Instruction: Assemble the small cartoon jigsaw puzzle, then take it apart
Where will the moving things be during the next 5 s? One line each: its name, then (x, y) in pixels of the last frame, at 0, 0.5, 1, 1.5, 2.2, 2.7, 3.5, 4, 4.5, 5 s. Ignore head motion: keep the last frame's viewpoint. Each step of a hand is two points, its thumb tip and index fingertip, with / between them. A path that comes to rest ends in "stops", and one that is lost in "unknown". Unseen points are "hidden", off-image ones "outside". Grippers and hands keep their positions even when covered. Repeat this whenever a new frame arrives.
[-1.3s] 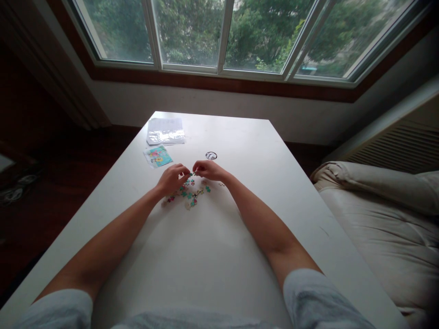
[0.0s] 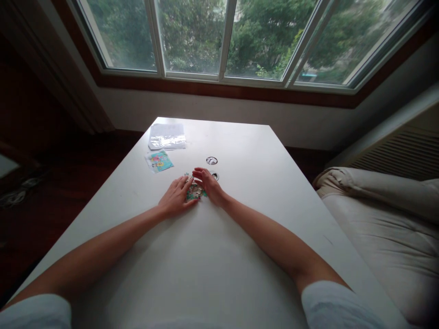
pile of small colorful jigsaw pieces: (194, 191) (196, 183) (192, 180) (185, 181) (187, 183) (187, 183) (182, 185) (180, 185) (187, 186) (190, 187)
left hand: (196, 200)/(195, 180) (196, 184)/(194, 181) (190, 174)/(191, 177) (185, 160)/(187, 163) (183, 162)/(184, 161) (182, 164)/(184, 163) (168, 156)/(179, 161) (179, 161)/(182, 164) (181, 188)/(184, 178) (182, 184)/(183, 180)
right hand: (202, 171)/(195, 170) (208, 175)/(206, 177) (193, 183)/(200, 178) (194, 177)/(195, 174) (196, 174)/(194, 173) (194, 175)/(199, 180) (180, 195)/(182, 178) (186, 183)/(186, 184) (192, 175)/(188, 175) (193, 175)/(192, 176)

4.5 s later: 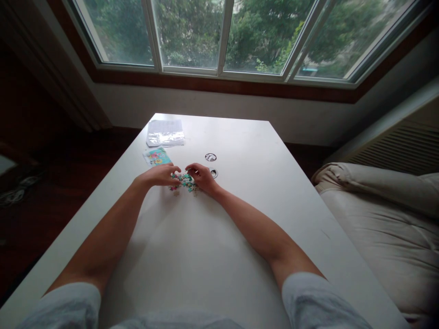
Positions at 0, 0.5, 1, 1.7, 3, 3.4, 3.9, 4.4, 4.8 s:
pile of small colorful jigsaw pieces: (185, 182) (188, 183) (180, 183) (181, 183) (196, 188) (186, 183) (186, 176) (188, 176) (191, 176)
left hand: (179, 184)/(182, 175) (180, 180)/(181, 176) (177, 172)/(179, 172) (173, 173)/(178, 173) (197, 182)/(199, 174) (211, 200)/(212, 180) (200, 183)/(205, 182) (198, 196)/(199, 173) (195, 181)/(196, 168)
right hand: (190, 171)/(186, 171) (191, 171)/(190, 172) (182, 193)/(180, 175) (188, 172)/(185, 174) (219, 151)/(211, 160) (221, 151)/(212, 160) (218, 151)/(210, 161) (206, 158)/(201, 162) (199, 161)/(193, 162)

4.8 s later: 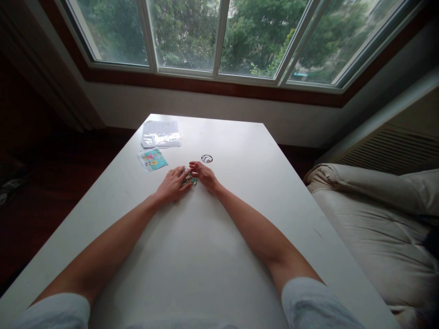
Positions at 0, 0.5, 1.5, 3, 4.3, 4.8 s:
pile of small colorful jigsaw pieces: (188, 179) (183, 175) hidden hidden (191, 171) (190, 170)
left hand: (192, 184)/(192, 170) (193, 198)/(199, 178) (196, 178)/(199, 171) (192, 167)/(194, 164) (197, 174)/(196, 163) (196, 172)/(199, 166)
right hand: (196, 164)/(189, 165) (212, 155)/(205, 160) (211, 156)/(204, 162) (210, 163)/(207, 170) (225, 184)/(221, 187) (223, 184)/(220, 188)

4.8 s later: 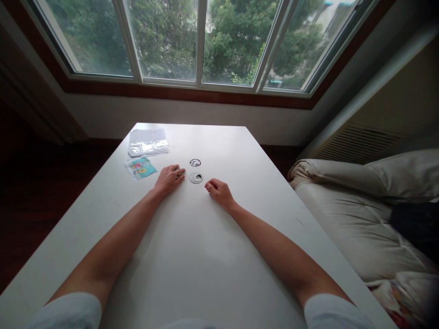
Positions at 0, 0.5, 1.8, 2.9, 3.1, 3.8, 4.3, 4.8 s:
pile of small colorful jigsaw pieces: (176, 174) (175, 174) (167, 176) stops
left hand: (183, 176)/(185, 170) (181, 174)/(183, 171) (190, 189)/(194, 188) (196, 200)/(195, 182) (196, 204)/(196, 183) unknown
right hand: (208, 184)/(206, 188) (208, 184)/(206, 189) (204, 191)/(203, 186) (200, 203)/(201, 184) stops

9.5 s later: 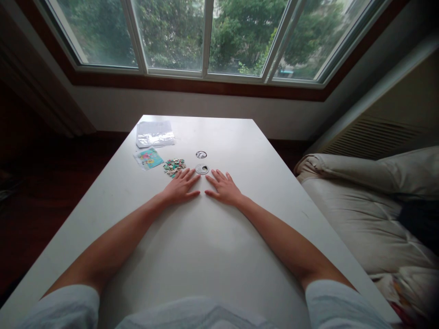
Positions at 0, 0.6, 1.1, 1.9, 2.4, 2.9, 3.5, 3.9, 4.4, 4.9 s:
pile of small colorful jigsaw pieces: (174, 167) (174, 167) (173, 166) (180, 167) (188, 176) (199, 182) (202, 187) (201, 189) (205, 187) (206, 187)

